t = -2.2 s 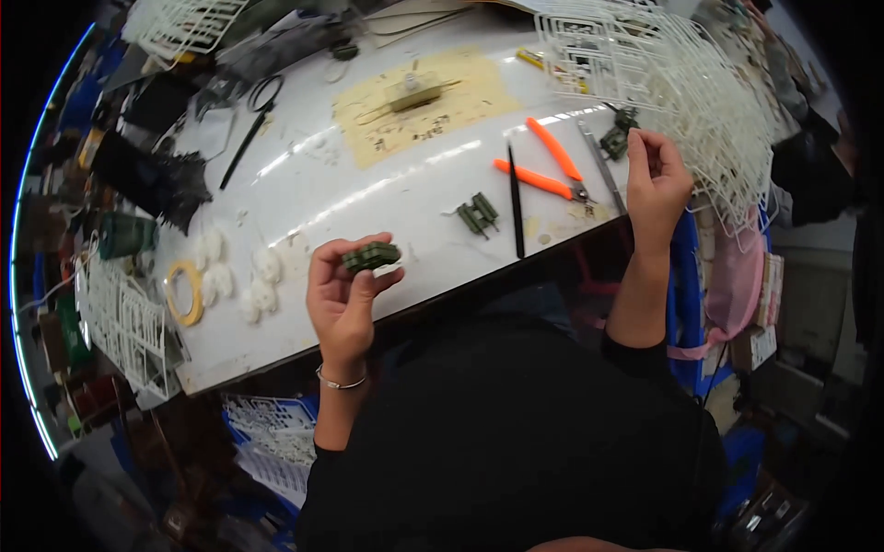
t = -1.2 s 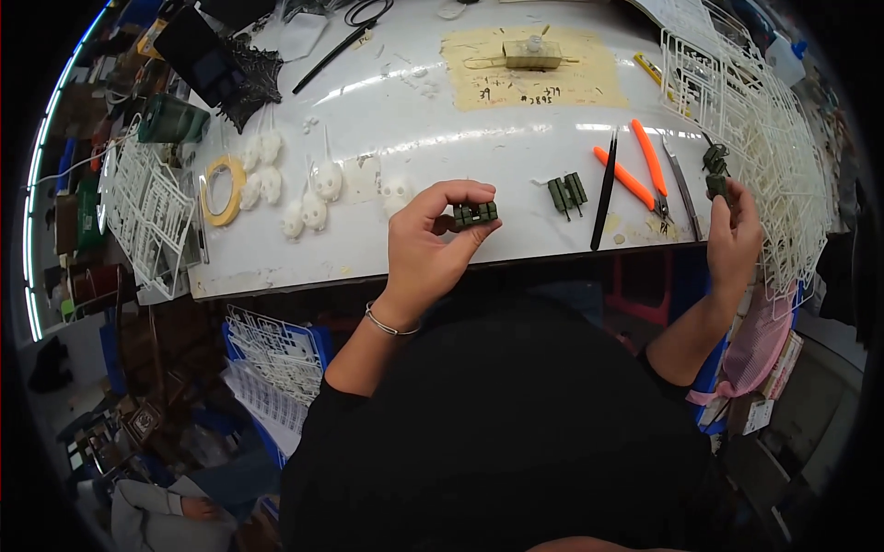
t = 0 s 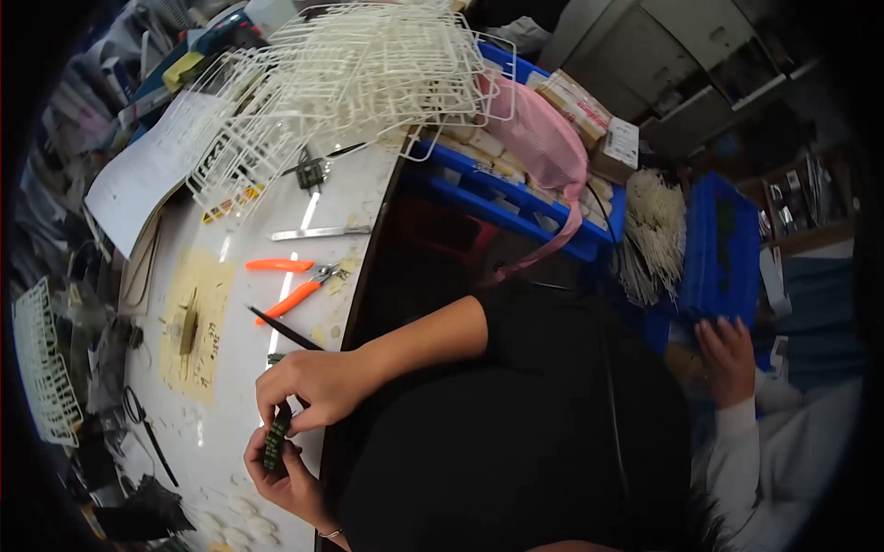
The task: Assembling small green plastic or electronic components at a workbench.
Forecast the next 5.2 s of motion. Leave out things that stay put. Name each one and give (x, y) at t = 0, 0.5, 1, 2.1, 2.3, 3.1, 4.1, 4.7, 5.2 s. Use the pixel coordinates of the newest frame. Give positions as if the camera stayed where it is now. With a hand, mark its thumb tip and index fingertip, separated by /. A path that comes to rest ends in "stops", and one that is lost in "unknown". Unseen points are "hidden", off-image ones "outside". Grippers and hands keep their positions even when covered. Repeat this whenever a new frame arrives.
green ribbed plastic component: (272, 455) (291, 460) (269, 462) (255, 477) (246, 483) (238, 515) (252, 483) (246, 487) (246, 490)
green ribbed plastic component: (282, 420) (305, 425) (276, 432) (260, 452) (249, 457) (236, 495) (255, 459) (246, 467) (245, 477)
left hand: (287, 448)/(268, 433) (304, 455)/(285, 438) (279, 453)/(263, 442) (266, 466)/(252, 459) (256, 471)/(238, 465) (248, 507)/(229, 501) (264, 474)/(246, 468) (255, 477)/(236, 466) (255, 480)/(241, 468)
right hand: (297, 430)/(281, 425) (323, 440)/(308, 435) (294, 445)/(278, 439) (274, 461)/(262, 454) (257, 457)/(243, 460) (245, 494)/(224, 500) (263, 454)/(239, 455) (254, 468)/(232, 474) (257, 481)/(231, 483)

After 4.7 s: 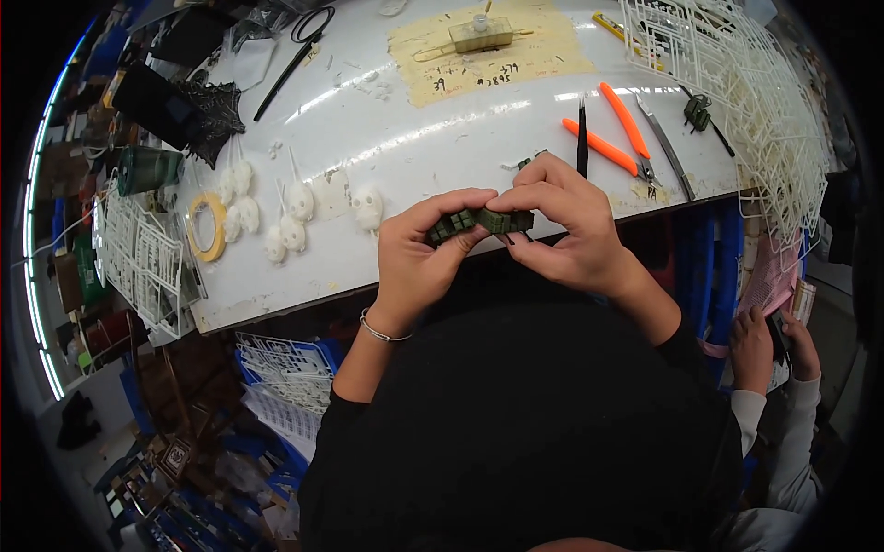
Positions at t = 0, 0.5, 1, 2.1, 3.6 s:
right hand: (513, 234)/(498, 209) (511, 252)/(498, 217) (516, 247)/(510, 220) (509, 239)/(503, 212) (518, 236)/(507, 212)

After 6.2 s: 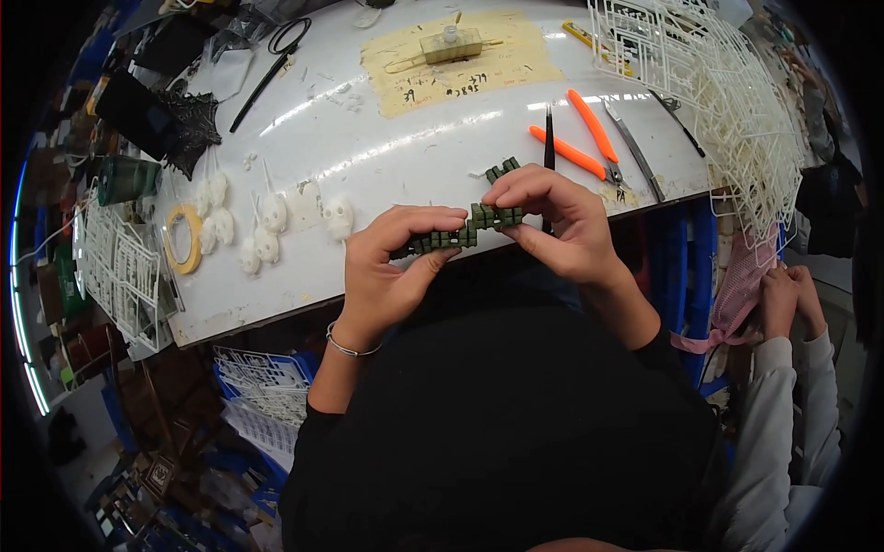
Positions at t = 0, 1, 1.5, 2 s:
green ribbed plastic component: (496, 214) (514, 223) (507, 218) hidden

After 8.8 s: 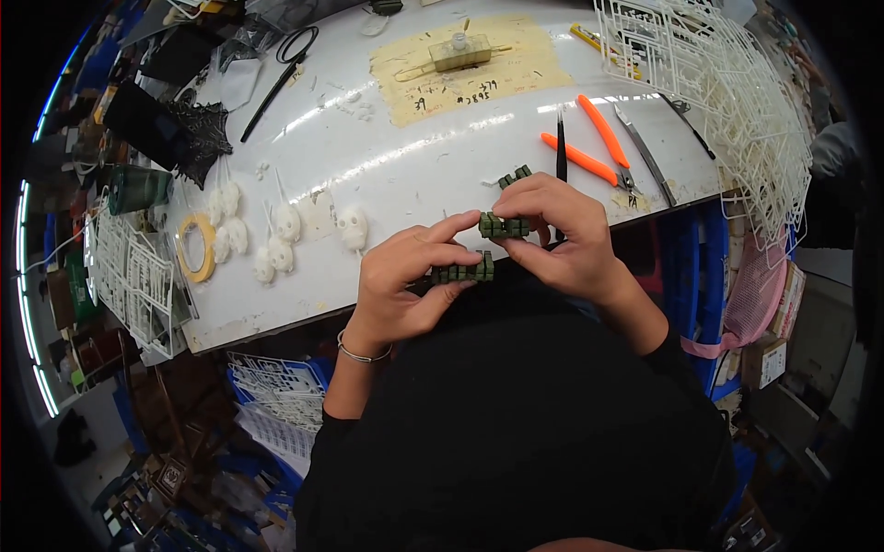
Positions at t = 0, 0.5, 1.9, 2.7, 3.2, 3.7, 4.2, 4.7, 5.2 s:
green ribbed plastic component: (437, 275) (430, 274) (431, 273) (437, 294) (417, 278) (409, 269) (392, 270) (396, 268) (400, 265)
green ribbed plastic component: (474, 269) (470, 267) (468, 267) (473, 287) (456, 270) (445, 257) (425, 256) (429, 255) (433, 254)
green ribbed plastic component: (504, 225) (499, 236) hidden (472, 230) (487, 231) (482, 233) (471, 244) (475, 246) (479, 246)
left hand: (458, 288)/(473, 262) (456, 285)/(469, 261) (454, 282)/(466, 259) (456, 295)/(471, 275) (443, 284)/(453, 258) (437, 273)/(443, 246) (431, 272)/(435, 242) (430, 269)/(436, 241) (436, 267)/(443, 242)

